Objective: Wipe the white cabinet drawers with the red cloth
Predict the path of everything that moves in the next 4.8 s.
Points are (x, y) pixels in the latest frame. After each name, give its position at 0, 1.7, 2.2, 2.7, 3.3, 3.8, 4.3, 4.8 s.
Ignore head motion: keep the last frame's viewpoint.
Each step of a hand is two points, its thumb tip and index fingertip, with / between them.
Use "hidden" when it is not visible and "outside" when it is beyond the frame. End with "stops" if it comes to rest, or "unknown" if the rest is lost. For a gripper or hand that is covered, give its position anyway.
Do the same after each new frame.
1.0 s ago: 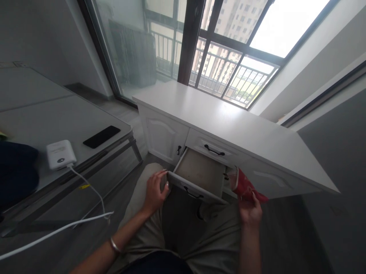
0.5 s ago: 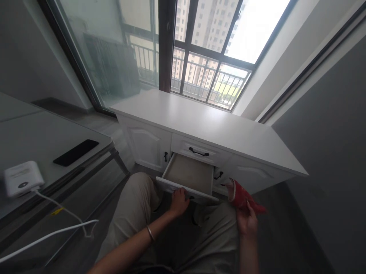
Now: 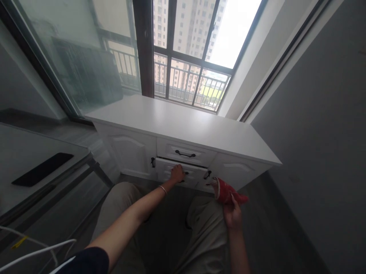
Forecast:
red cloth: (226, 193) (167, 173) (193, 174) (199, 166) (195, 132) (198, 134) stops
left hand: (183, 174)/(182, 169) (116, 206)/(109, 196) (122, 204)/(114, 193) (121, 204)/(113, 194) (122, 204)/(115, 194) (122, 205)/(115, 195) (137, 182)/(137, 180) (149, 163)/(148, 168)
right hand: (232, 196)/(232, 191) (164, 169)/(166, 173) (197, 163)/(195, 171) (205, 162)/(205, 165) (199, 141)/(198, 137) (213, 157)/(212, 150) (204, 184)/(206, 188) (202, 184)/(202, 185)

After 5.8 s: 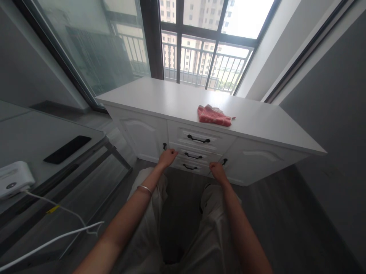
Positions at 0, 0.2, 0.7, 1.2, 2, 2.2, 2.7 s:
left hand: (177, 152)/(175, 158) (175, 151)/(173, 157) (173, 151)/(171, 157) (173, 151)/(171, 158) (171, 151)/(169, 158) (171, 151)/(169, 158) (169, 153)/(167, 161)

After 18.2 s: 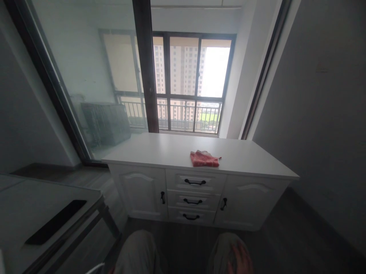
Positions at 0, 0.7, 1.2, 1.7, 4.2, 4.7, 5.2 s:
white drawer with black handle: (195, 182) (195, 182) (195, 182) (195, 182) (195, 221) stops

